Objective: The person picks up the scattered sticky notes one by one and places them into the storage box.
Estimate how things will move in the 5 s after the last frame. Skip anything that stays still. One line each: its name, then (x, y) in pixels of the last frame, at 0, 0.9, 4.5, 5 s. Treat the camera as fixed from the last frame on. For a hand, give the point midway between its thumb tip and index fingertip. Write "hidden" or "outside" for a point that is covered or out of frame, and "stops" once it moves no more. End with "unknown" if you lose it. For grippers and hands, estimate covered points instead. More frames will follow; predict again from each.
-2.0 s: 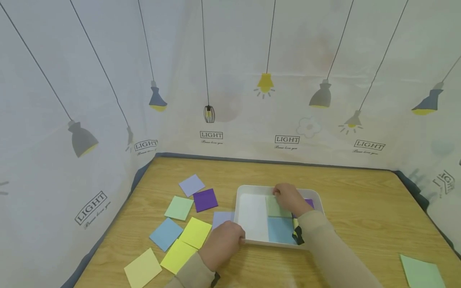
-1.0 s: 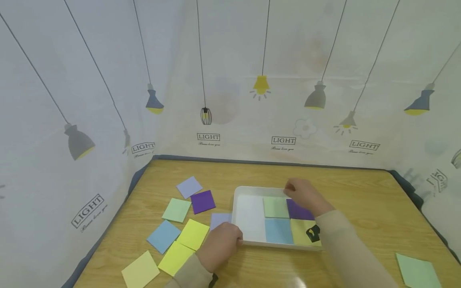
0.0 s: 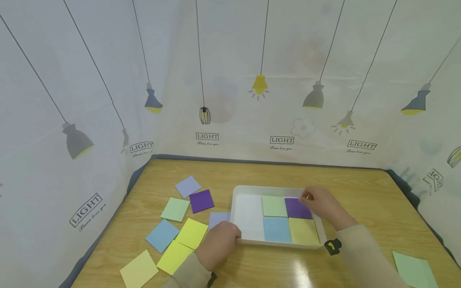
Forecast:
right hand: (297, 197) (316, 208) (390, 251) unknown

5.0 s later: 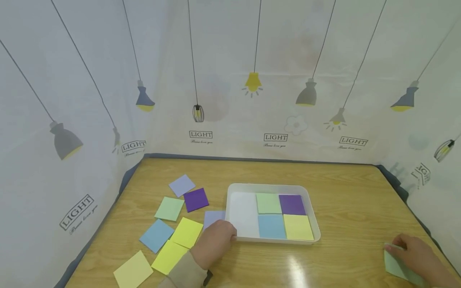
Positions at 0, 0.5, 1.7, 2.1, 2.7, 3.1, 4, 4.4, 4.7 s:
light green sticky note pad: (401, 261) (398, 259) (363, 231) (347, 222) (324, 213) (315, 210) (288, 206) (278, 206) (271, 204)

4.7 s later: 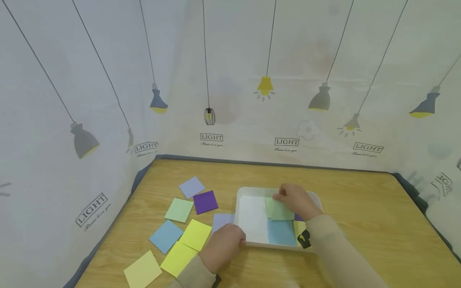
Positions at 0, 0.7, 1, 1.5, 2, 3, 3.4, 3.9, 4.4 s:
right hand: (275, 195) (272, 193) (271, 193) (272, 193) (273, 192) (280, 191) (290, 192) (298, 201) (306, 216)

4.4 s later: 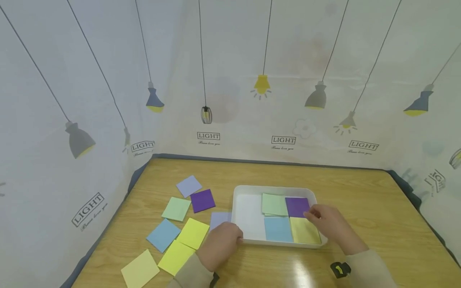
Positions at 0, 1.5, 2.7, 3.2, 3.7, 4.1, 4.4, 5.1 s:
left hand: (241, 238) (241, 238) (228, 207) (218, 199) (209, 193) (209, 193) (208, 193) (209, 186)
right hand: (302, 213) (310, 243) stops

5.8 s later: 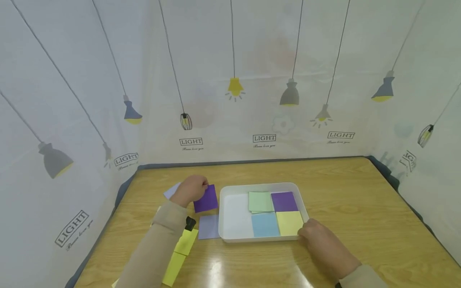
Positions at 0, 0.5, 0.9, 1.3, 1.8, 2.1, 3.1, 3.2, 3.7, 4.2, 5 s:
dark purple sticky note pad: (205, 198) (221, 198) (243, 198) (256, 198) (266, 199) (276, 201) (285, 200) stops
left hand: (209, 185) (225, 185) (244, 185) (256, 186) (267, 187) (276, 187) (282, 189) (281, 190) (283, 195) (285, 198) (283, 193)

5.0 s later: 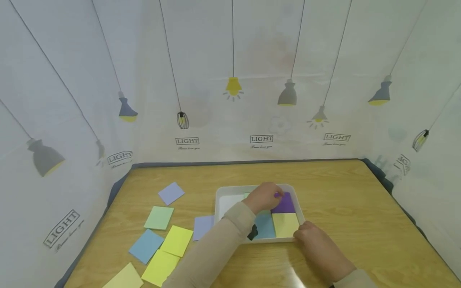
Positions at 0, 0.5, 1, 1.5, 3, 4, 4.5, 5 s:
lavender sticky note pad: (203, 227) (203, 227) (203, 227) (203, 227) (203, 227) (203, 227) (203, 223) (200, 216)
left hand: (280, 195) (270, 194) (257, 196) (242, 194) (211, 215) (211, 215) (209, 208) (207, 204)

